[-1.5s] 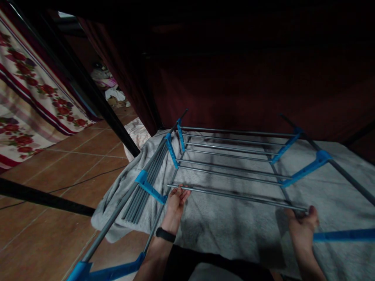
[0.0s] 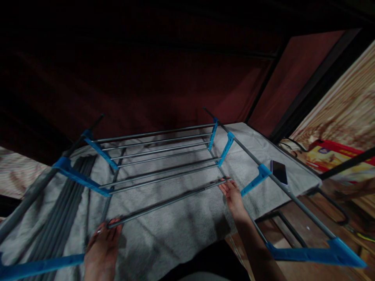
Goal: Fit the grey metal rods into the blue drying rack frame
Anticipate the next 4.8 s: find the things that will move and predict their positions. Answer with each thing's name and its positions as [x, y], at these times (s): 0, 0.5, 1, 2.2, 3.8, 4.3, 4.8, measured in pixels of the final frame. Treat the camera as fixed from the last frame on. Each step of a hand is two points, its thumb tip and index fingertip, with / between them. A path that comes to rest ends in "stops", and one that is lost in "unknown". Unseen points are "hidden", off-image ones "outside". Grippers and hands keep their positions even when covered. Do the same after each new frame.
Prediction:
right hand: [225, 179]/[230, 181] [226, 179]/[230, 180] [223, 180]/[228, 184] [210, 187]/[215, 192] unknown

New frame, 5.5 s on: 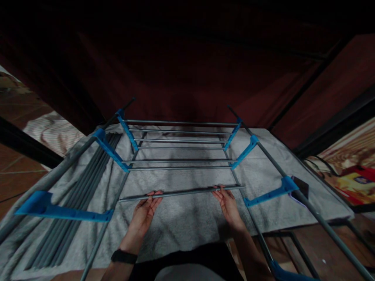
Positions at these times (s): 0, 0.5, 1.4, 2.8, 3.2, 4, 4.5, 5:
grey metal rod: [185, 192] [186, 191] [184, 192] [157, 166] [192, 91] [190, 182] [184, 189] [189, 191]
left hand: [153, 197]/[153, 194] [155, 196]/[151, 197] [155, 196]/[151, 196] [191, 183]/[189, 178] [172, 172]/[176, 162] [157, 195]/[169, 186] [159, 198]/[169, 190] [141, 200]/[153, 192]
right hand: [221, 188]/[221, 189] [222, 187]/[223, 192] [221, 188]/[222, 192] [203, 193]/[204, 188] [205, 195]/[205, 192] [217, 188]/[217, 184] [225, 185]/[226, 182] unknown

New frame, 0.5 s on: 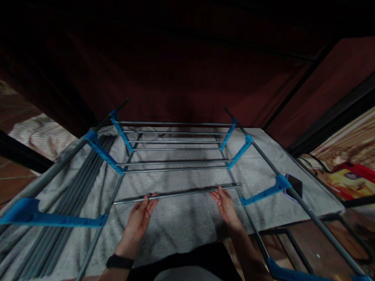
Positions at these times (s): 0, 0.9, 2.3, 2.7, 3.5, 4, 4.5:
grey metal rod: [183, 193] [180, 193] [153, 168] [186, 92] [187, 183] [181, 190] [186, 192]
left hand: [151, 199]/[147, 200] [152, 199]/[147, 199] [187, 184]/[185, 179] [167, 174]/[172, 164] [153, 197]/[165, 188] [155, 200]/[165, 191] [137, 203]/[149, 194]
right hand: [218, 187]/[220, 192] [217, 188]/[219, 192] [200, 194]/[201, 189] [201, 196]/[201, 192] [214, 188]/[213, 184] [222, 185]/[223, 182] unknown

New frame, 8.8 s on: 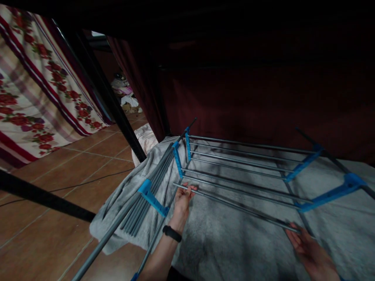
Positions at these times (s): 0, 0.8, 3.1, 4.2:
grey metal rod: [233, 206] [235, 209] [228, 194] [219, 163]
left hand: [192, 185]/[187, 185] [201, 194]/[196, 194] [178, 187]/[176, 185] [240, 184]/[240, 177]
right hand: [297, 229]/[299, 230] [296, 228]/[297, 232] [304, 197]/[311, 202] [256, 222]/[255, 218]

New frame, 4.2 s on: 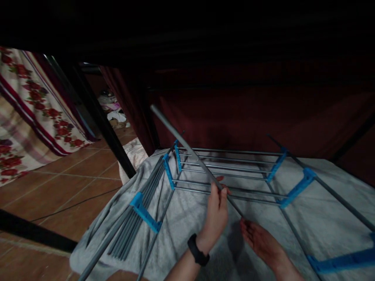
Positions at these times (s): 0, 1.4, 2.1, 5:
grey metal rod: [207, 171] [228, 210] [229, 213] [224, 203]
left hand: [225, 187]/[225, 181] [188, 209]/[197, 205] [177, 205]/[170, 200] [198, 186]/[195, 185]
right hand: [246, 224]/[245, 220] [281, 217]/[282, 214] [284, 221]/[288, 221] [292, 244]/[291, 234]

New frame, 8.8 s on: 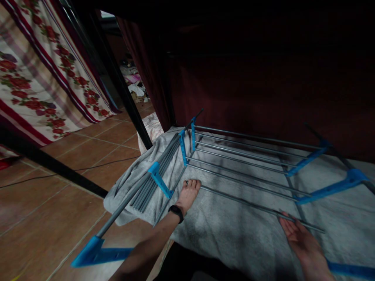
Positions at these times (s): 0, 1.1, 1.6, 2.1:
grey metal rod: [241, 202] [237, 195] [232, 191] [231, 188]
left hand: [192, 189]/[198, 184] [187, 181]/[185, 177] [183, 178]/[180, 174] [187, 175]/[185, 174]
right hand: [291, 220]/[291, 217] [289, 212]/[295, 212] [303, 212]/[305, 210] [303, 206]/[306, 208]

